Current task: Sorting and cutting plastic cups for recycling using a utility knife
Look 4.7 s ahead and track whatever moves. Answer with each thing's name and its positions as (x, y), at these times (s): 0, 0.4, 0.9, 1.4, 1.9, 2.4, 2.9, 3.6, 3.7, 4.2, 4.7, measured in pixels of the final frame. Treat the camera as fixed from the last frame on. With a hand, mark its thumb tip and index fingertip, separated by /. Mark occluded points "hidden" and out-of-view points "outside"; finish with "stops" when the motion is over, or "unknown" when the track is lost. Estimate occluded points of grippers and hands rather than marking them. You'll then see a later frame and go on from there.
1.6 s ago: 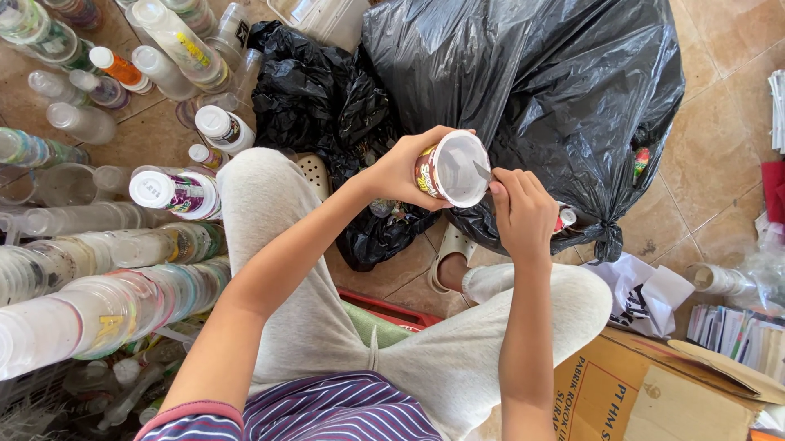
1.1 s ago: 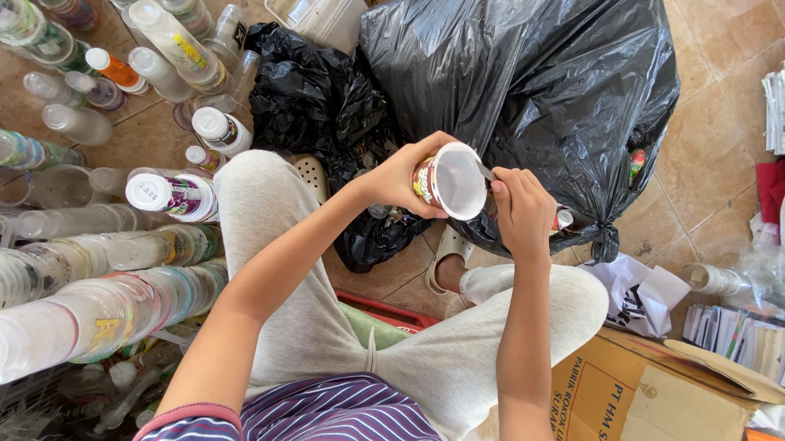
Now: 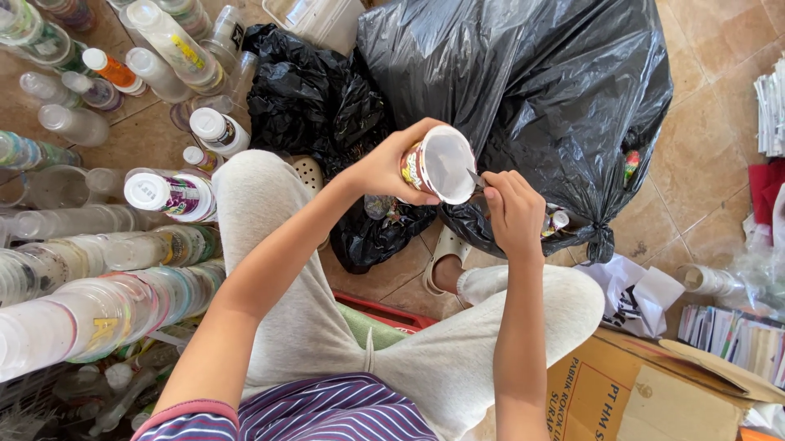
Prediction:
white plastic cup with brown and yellow label: (439, 165) (434, 164) (435, 173) (433, 164) (432, 135) (439, 143) (443, 152) stops
red utility knife: (483, 185) (479, 187) (475, 188) (482, 183) (458, 203) (470, 206) (481, 193) stops
left hand: (436, 203)/(452, 135) (431, 202)/(449, 145) (428, 209)/(450, 159) (427, 201)/(446, 140) (443, 170)/(422, 93) (450, 179)/(429, 100) (450, 192)/(441, 110) (452, 200)/(454, 126) stops
right hand: (486, 188)/(478, 180) (480, 189)/(473, 180) (480, 189)/(469, 183) (495, 181)/(476, 181) (470, 171)/(454, 193) (475, 178)/(464, 195) (462, 188)/(476, 201) (460, 195)/(489, 206) stops

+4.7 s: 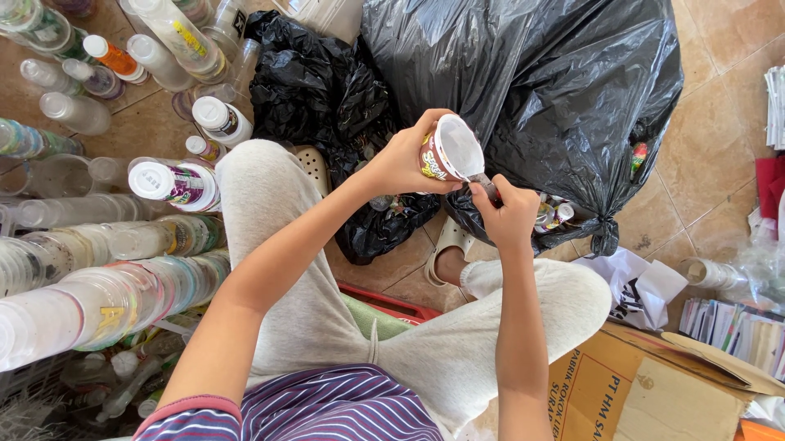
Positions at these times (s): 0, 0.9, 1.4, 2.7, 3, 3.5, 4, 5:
white plastic cup with brown and yellow label: (451, 149) (446, 131) (453, 146) (460, 151) (457, 152) (450, 156) (455, 159) (451, 162)
left hand: (460, 189)/(456, 117) (451, 169)/(439, 89) (455, 186)/(456, 103) (460, 189)/(467, 105) (451, 196)/(467, 107) (450, 207)/(451, 106) (456, 208)/(452, 137) (454, 203)/(435, 147)
right hand: (467, 184)/(493, 203) (473, 178)/(490, 188) (454, 185)/(483, 194) (457, 186)/(489, 195) (464, 191)/(492, 199) (452, 202)/(490, 185) (455, 197)/(495, 172) (458, 194)/(488, 195)

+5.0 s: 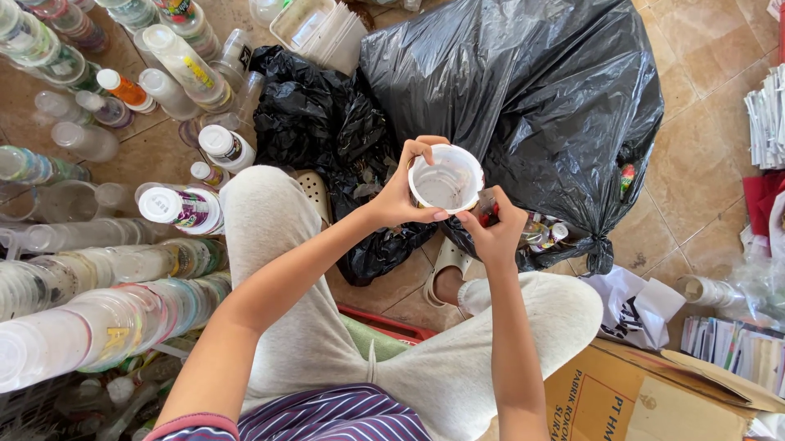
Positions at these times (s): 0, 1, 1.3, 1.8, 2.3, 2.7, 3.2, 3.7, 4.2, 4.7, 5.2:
white plastic cup with brown and yellow label: (444, 180) (448, 184) (447, 184) (446, 184) (441, 178) (437, 176) (436, 169) (432, 164) (414, 132) (427, 152) (424, 154)
red utility knife: (488, 209) (493, 208) (491, 211) (489, 208) (477, 201) (474, 204) (474, 214) (464, 218) (455, 227) (477, 229) (474, 194)
left hand: (447, 219)/(428, 166) (449, 219)/(433, 168) (448, 220)/(433, 168) (449, 215)/(433, 167) (446, 204)/(425, 162) (447, 204)/(424, 160) (451, 201)/(420, 155) (451, 192)/(417, 150) (437, 165)/(393, 130) (438, 195)/(408, 148) (437, 190)/(410, 151)
right hand: (451, 210)/(480, 211) (454, 217)/(485, 213) (453, 215)/(486, 220) (454, 210)/(486, 215) (484, 195)/(467, 213) (482, 185)/(474, 221) (481, 181)/(473, 217) (476, 182)/(462, 215) (483, 181)/(459, 209) (452, 213)/(470, 223) (452, 168)/(469, 160)

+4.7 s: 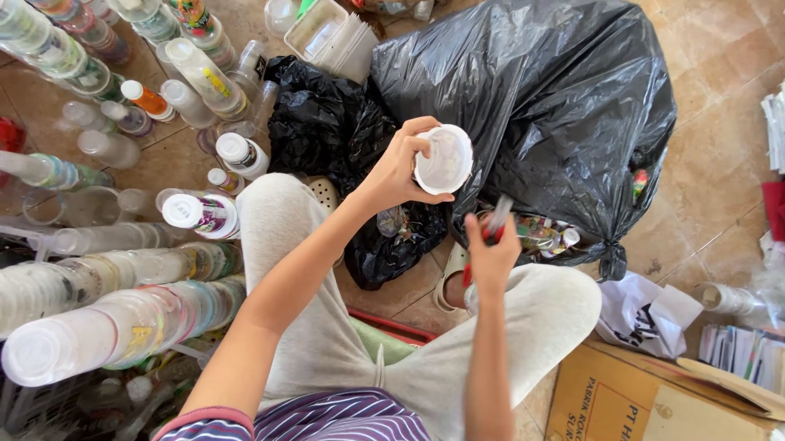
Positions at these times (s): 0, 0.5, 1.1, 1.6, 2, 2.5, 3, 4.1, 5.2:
white plastic cup with brown and yellow label: (442, 159) (438, 161) (436, 163) (410, 115) (421, 135) (432, 147) (446, 168) (439, 165) (440, 154)
red utility knife: (489, 235) (488, 200) (484, 192) (479, 193) (465, 190) (472, 194) (493, 198) (497, 196) (490, 192)
left hand: (451, 201)/(423, 155) (451, 196)/(425, 158) (451, 193)/(423, 158) (437, 145)/(398, 121) (443, 167)/(415, 116) (451, 183)/(421, 101) (444, 204)/(460, 156) (458, 205)/(444, 132) (454, 190)/(440, 130)
right hand: (464, 220)/(482, 230) (465, 175)/(483, 167) (469, 173)/(480, 170) (458, 180)/(473, 178) (444, 174)/(460, 176) (502, 162)/(481, 159) (464, 179)/(489, 169) (475, 182)/(500, 176) (465, 177)/(491, 169)

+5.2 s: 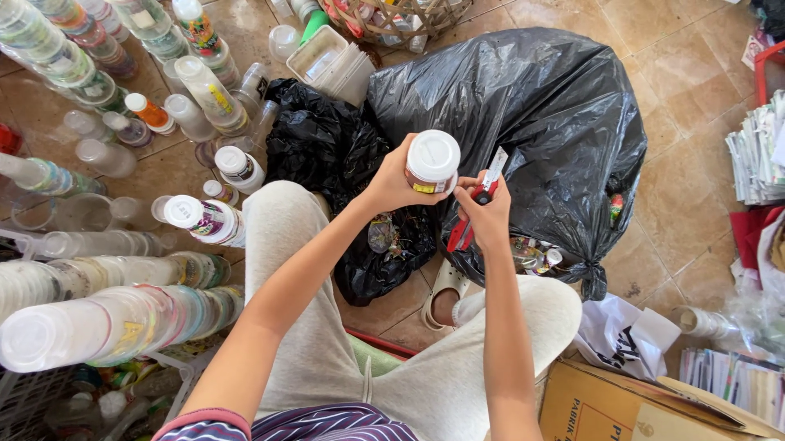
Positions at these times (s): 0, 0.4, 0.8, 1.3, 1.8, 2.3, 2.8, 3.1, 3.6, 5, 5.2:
white plastic cup with brown and yellow label: (432, 163) (408, 142) (409, 160) (407, 151) (422, 159) (422, 159) (431, 157) (437, 153) (421, 136) (408, 149) (411, 156)
red utility knife: (478, 201) (479, 202) (461, 193) (457, 189) (465, 193) (473, 197) (480, 201) (476, 204) (477, 204) (474, 194) (478, 196)
left hand: (445, 197)/(433, 141) (436, 178)/(413, 129) (447, 187)/(420, 144) (443, 181)/(416, 146) (456, 192)/(431, 153) (463, 196)/(437, 147) (469, 193)/(443, 148) (467, 198)/(446, 144) (445, 187)/(431, 132) (435, 198)/(424, 128) (438, 203)/(429, 135)
right hand: (455, 187)/(479, 180) (474, 177)/(477, 179) (467, 197)/(472, 159) (461, 195)/(476, 158) (465, 177)/(484, 148) (473, 186)/(481, 151) (479, 185)/(470, 183) (485, 184)/(471, 190) (470, 179)/(467, 185) (459, 179)/(465, 155) (463, 184)/(472, 156)

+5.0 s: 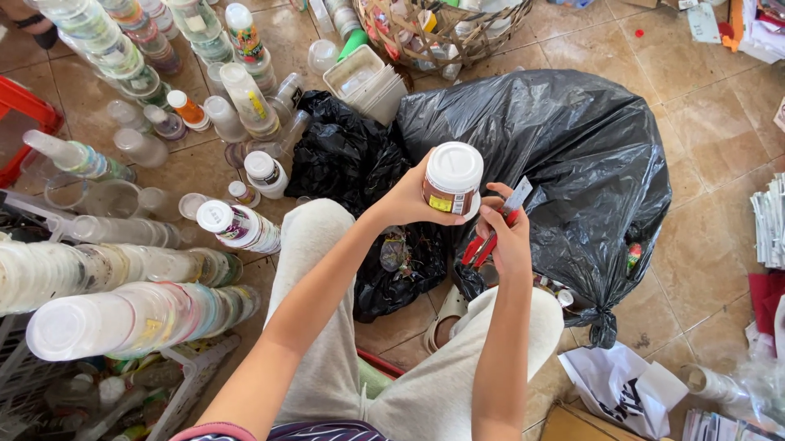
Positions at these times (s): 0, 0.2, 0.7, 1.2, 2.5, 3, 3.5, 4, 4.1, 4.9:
white plastic cup with brown and yellow label: (453, 180) (456, 187) (441, 192) (333, 193) (266, 140) (274, 147) (260, 167) stops
red utility knife: (497, 225) (500, 228) (493, 234) (440, 238) (406, 203) (409, 202) (468, 234) (516, 263) (510, 265) (471, 283)
left hand: (461, 226)/(458, 157) (464, 231)/(463, 164) (473, 223)/(457, 173) (382, 209)/(346, 174) (292, 150)/(251, 157) (298, 161)/(259, 164) (339, 180)/(311, 202) (467, 105)/(493, 125) (479, 137)/(497, 163) (436, 216)/(451, 220)
right hand: (484, 209)/(492, 186) (487, 214)/(499, 188) (489, 216)/(510, 179) (426, 212)/(430, 204) (394, 187)/(390, 187) (400, 194)/(396, 195) (450, 219)/(459, 209) (507, 250)/(519, 223) (495, 257)/(509, 221) (473, 271)/(494, 248)

